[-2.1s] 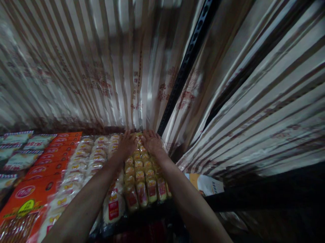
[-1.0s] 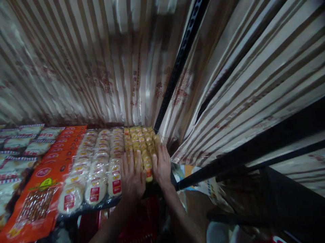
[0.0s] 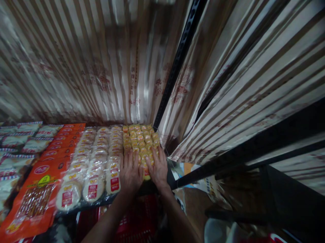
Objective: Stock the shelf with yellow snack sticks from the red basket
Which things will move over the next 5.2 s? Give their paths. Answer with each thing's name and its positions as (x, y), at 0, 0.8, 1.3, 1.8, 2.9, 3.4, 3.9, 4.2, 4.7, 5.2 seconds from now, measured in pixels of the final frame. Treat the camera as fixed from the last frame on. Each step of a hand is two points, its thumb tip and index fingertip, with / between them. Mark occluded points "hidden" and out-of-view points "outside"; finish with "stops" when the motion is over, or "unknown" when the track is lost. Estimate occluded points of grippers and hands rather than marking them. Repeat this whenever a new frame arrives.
left hand: (140, 166)/(138, 153) (137, 152)/(135, 144) (136, 146)/(133, 139) (137, 144)/(133, 139) (140, 175)/(139, 162) (139, 174)/(138, 162) (139, 182)/(139, 169) (141, 217)/(145, 201) (104, 197)/(103, 181) (98, 183)/(97, 169)
right hand: (148, 158)/(153, 148) (146, 151)/(151, 142) (150, 143)/(154, 135) (148, 141)/(152, 135) (147, 164)/(156, 152) (147, 164)/(155, 152) (150, 166)/(158, 155) (147, 189)/(150, 175) (114, 202)/(113, 184) (102, 182)/(103, 166)

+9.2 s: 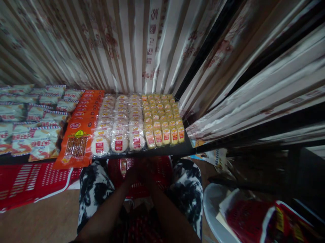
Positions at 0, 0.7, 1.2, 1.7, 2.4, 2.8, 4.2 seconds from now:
yellow wrapped snack stick: hidden hidden hidden (154, 169) (167, 155) (156, 147) (150, 140)

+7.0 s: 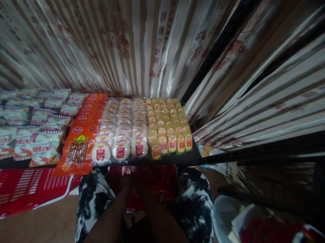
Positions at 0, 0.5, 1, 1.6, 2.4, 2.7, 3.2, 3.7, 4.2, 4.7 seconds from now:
yellow wrapped snack stick: hidden hidden hidden (156, 185) (165, 189) (167, 190) (171, 185) (172, 169) (169, 156) (168, 155)

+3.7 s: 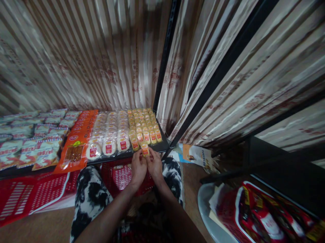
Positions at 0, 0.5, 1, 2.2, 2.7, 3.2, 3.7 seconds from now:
yellow wrapped snack stick: (145, 150) (143, 143) (143, 143) stops
left hand: (142, 158)/(143, 150) (142, 154)/(142, 146) (138, 154)/(137, 143) (140, 145)/(134, 135) (139, 143)/(135, 134) (140, 144)/(135, 135) (139, 151)/(135, 142)
right hand: (148, 155)/(148, 148) (146, 150)/(145, 143) (146, 149)/(146, 144) (147, 147)/(146, 146) (143, 144)/(146, 135) (143, 144)/(145, 135) (145, 150)/(147, 140)

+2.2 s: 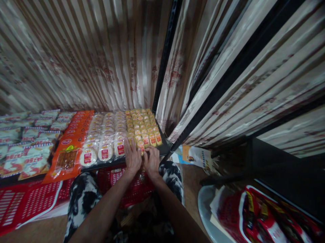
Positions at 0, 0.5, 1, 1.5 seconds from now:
left hand: (138, 149)/(132, 139) (138, 148)/(133, 137) (138, 148)/(133, 138) (137, 156)/(133, 146)
right hand: (145, 152)/(145, 151) (142, 148)/(144, 138) (142, 148)/(144, 138) (143, 155)/(146, 144)

